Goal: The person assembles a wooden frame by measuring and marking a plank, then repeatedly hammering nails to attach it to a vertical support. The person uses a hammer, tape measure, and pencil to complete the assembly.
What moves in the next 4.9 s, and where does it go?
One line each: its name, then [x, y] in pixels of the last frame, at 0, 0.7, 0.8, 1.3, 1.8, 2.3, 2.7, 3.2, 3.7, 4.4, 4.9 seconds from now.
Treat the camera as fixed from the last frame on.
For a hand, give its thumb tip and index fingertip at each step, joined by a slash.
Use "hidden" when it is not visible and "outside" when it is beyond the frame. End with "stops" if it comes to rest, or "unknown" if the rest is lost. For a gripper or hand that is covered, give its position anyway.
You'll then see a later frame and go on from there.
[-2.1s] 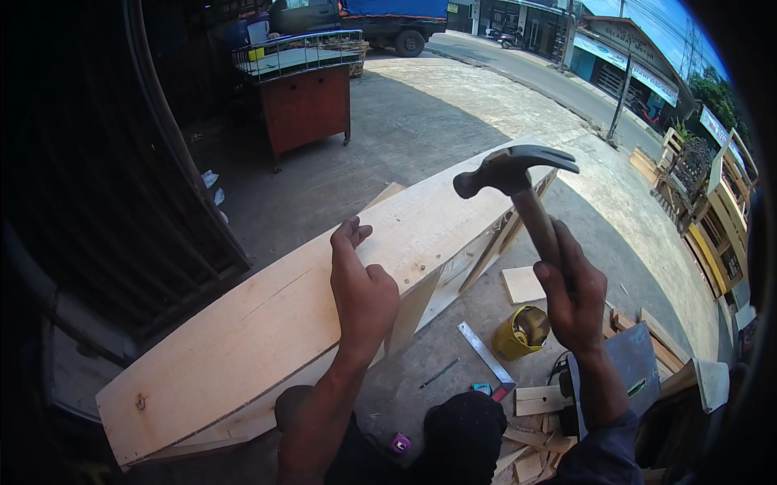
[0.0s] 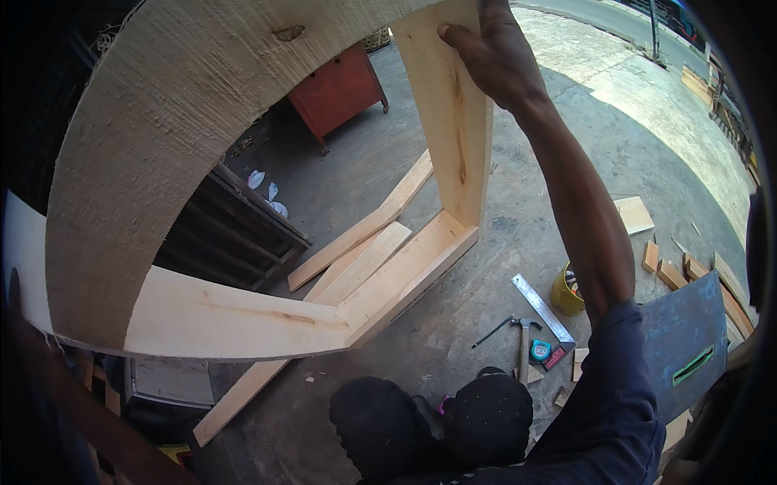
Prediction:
wooden plank frame: [249, 194] [307, 285] [331, 276] [314, 267] [380, 282] stops
pink tape measure: [446, 404] [446, 404] [446, 404] [446, 404] [446, 404] [449, 404] [401, 375] [407, 364] [284, 407] [239, 369] [247, 363]
dark pencil: [492, 332] [492, 332] [492, 332] [492, 332] [492, 332] [472, 341] [465, 339] [421, 358] [552, 119] [514, 85] [392, 179]
right hand: [451, 23]/outside [335, 147]/[280, 166] [357, 167]/[310, 186] [378, 183]/[333, 201] [505, 249]/[496, 229] [490, 347]/[486, 340] [473, 346]/[473, 342] [413, 373]/[421, 373] [535, 128]/[517, 145] [501, 95]/[506, 113] [355, 198]/[368, 215]

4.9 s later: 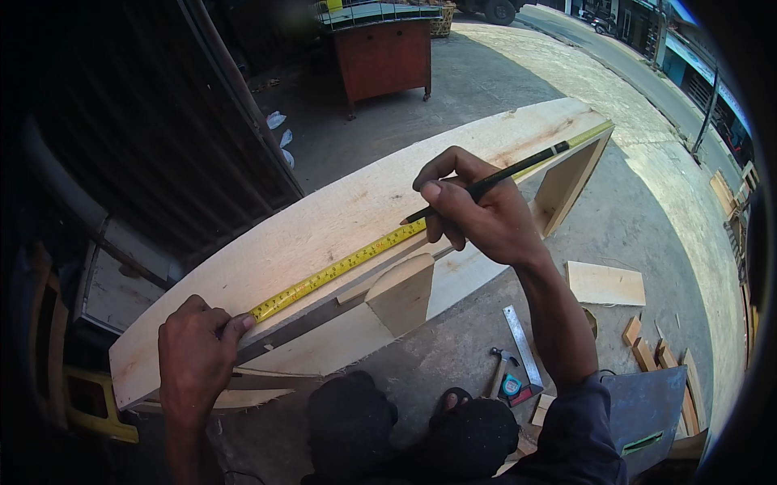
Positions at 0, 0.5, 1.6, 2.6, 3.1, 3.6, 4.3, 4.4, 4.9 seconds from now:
pink tape measure: [221, 332] [226, 335] [160, 373] [161, 367] [161, 367] [243, 396] [377, 410] [388, 410] [425, 408]
dark pencil: [486, 183] [427, 170] [446, 161] [223, 323] [230, 334] [507, 343] [479, 386] [473, 387] [476, 351]
left hand: [243, 322]/[229, 322] [246, 326]/[231, 329] [175, 365]/[167, 372] [183, 360]/[163, 358] [182, 359]/[166, 360] [275, 392]/[262, 393] [423, 400]/[386, 336] [420, 399]/[390, 346] [430, 414]/[428, 397]
right hand: [430, 185]/[429, 208] [379, 211]/[406, 215] [388, 166]/[416, 182] [183, 351]/[198, 351] [183, 360]/[200, 359] [489, 313]/[477, 280] [472, 385]/[477, 368] [469, 395]/[473, 386] [550, 333]/[548, 335]

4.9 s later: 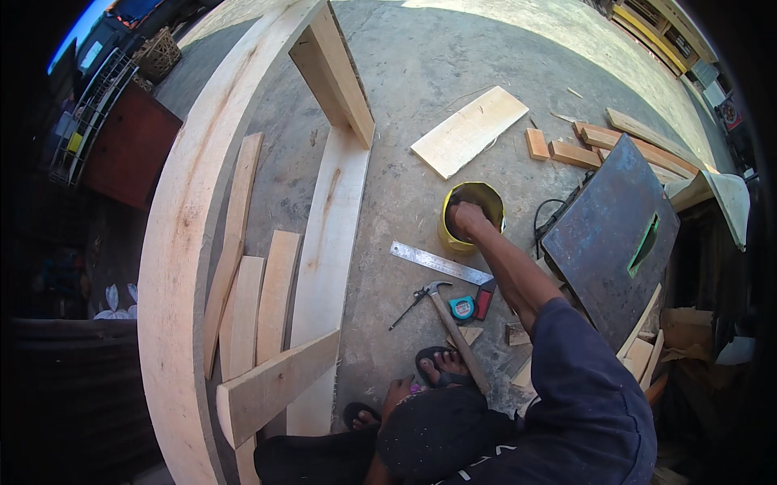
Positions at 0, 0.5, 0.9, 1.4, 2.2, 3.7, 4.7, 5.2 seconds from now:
claw hammer: [452, 327] [452, 327] [452, 327] [442, 307] [379, 247] [193, 363] [170, 397] hidden
pink tape measure: [414, 389] [409, 400] [404, 411] stops
steel nail: hidden hidden [445, 235] outside [136, 449] [160, 453] [163, 475] [163, 475]
left hand: [424, 389]/[410, 375] [421, 387]/[412, 373] [366, 370]/[353, 348] [248, 455]/[233, 447] [169, 386]/[162, 359] [205, 401]/[191, 376] [249, 413]/[184, 405] [254, 409]/[187, 405]
right hand: [457, 221]/[458, 223] [468, 214]/[468, 208] [449, 222]/[444, 225] [447, 331]/[455, 306] [410, 329]/[415, 286] [324, 385]/[236, 347] [267, 407]/[182, 351] unknown

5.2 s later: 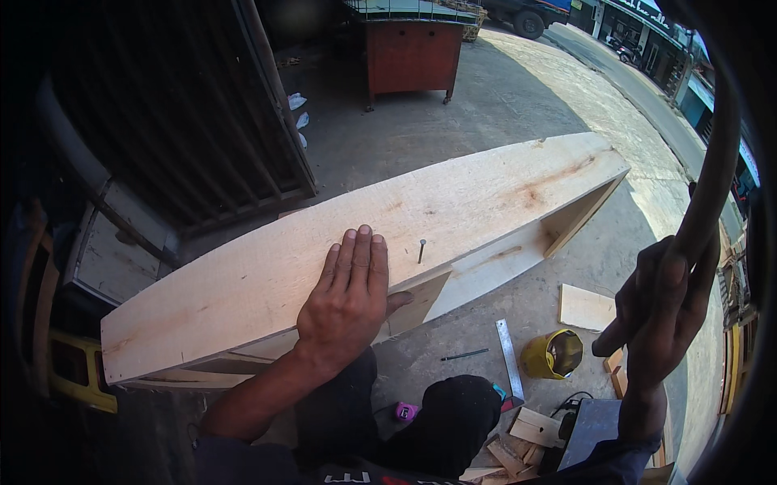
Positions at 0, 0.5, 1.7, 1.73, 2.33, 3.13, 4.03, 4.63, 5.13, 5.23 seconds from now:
claw hammer: [710, 194] [486, 276] [494, 285] [506, 268] [489, 283] [461, 363] [427, 341] [436, 402] stops
left hand: [400, 302]/[378, 241] [400, 300]/[378, 244] [405, 306]/[383, 256] [406, 306]/[383, 256] [402, 303]/[382, 255] [411, 340]/[402, 320] [379, 289]/[372, 298] [358, 289]/[354, 294] [374, 307]/[368, 324] [379, 311]/[375, 327]
right hand: [660, 259]/[669, 195] [551, 324]/[554, 253] [542, 339]/[540, 292] [558, 331]/[564, 285] [539, 343]/[549, 300] [455, 395]/[462, 393] [430, 363]/[438, 356] [536, 346]/[537, 347] [536, 353]/[540, 353] [538, 352]/[542, 353]

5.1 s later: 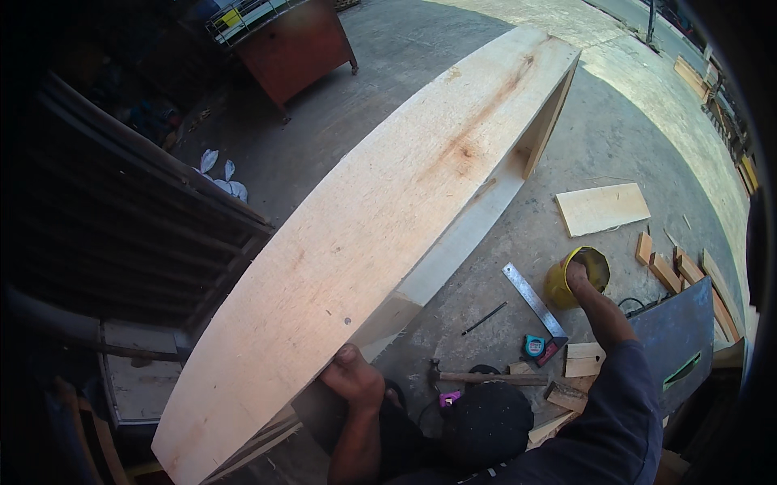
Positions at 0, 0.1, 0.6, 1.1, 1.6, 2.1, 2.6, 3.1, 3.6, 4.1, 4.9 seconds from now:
claw hammer: [476, 377] [476, 377] [469, 376] [461, 375] [539, 293] [375, 326] [348, 364] [404, 212] [394, 306] [413, 325] [483, 370]
steel nail: hidden hidden [525, 304] [291, 370] [306, 324] [324, 322] [329, 327] [334, 334] stops
left hand: [335, 349]/[348, 359] [344, 350]/[357, 358] [461, 374]/[448, 353] [335, 351]/[321, 333] [346, 311]/[334, 313] [354, 312]/[339, 313] [336, 365]/[263, 314] [304, 349]/[262, 309] unknown
right hand: [561, 279]/[565, 276] [562, 277]/[567, 275] [538, 302]/[533, 302] [471, 384]/[474, 365] [524, 343]/[528, 311] [469, 371]/[389, 333] [460, 394]/[390, 319] [443, 377]/[393, 266] [480, 360]/[441, 290] [472, 368]/[448, 313] [496, 370]/[494, 360]

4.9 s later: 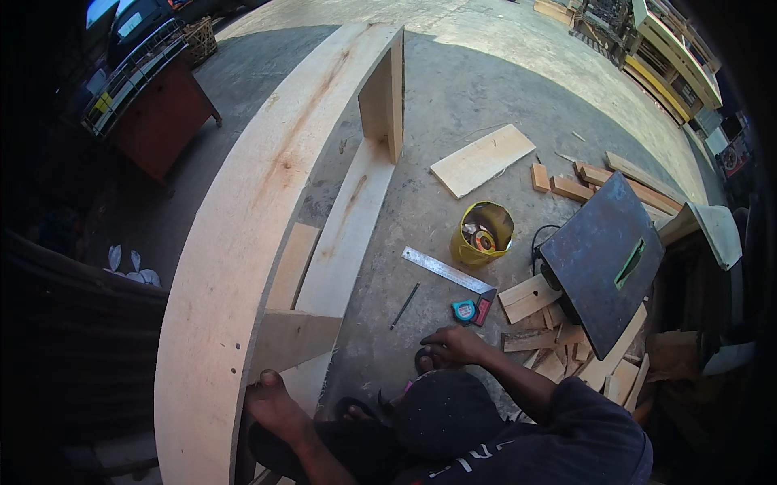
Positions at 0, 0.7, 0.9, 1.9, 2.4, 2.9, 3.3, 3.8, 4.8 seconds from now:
claw hammer: [427, 353] [394, 352] [394, 352] [394, 352] [390, 336] [347, 166] [291, 244] [282, 259] [323, 225]
steel nail: hidden hidden hidden [213, 310] [228, 302] [232, 302] [232, 302] [239, 317] [239, 317]
left hand: [261, 366]/[240, 360] [240, 386]/[243, 378] [252, 377]/[244, 371] [233, 308]/[225, 303] [243, 306]/[235, 300] [249, 305]/[237, 297] [247, 304]/[240, 297] [211, 346]/[157, 310] [219, 341]/[153, 314]
right hand: [437, 348]/[432, 339] [469, 244]/[473, 243] [475, 240]/[477, 237] [411, 374]/[396, 360] [405, 339]/[409, 328] [390, 243]/[365, 178] [375, 278]/[306, 221] [373, 246]/[332, 153] [394, 267]/[359, 192]

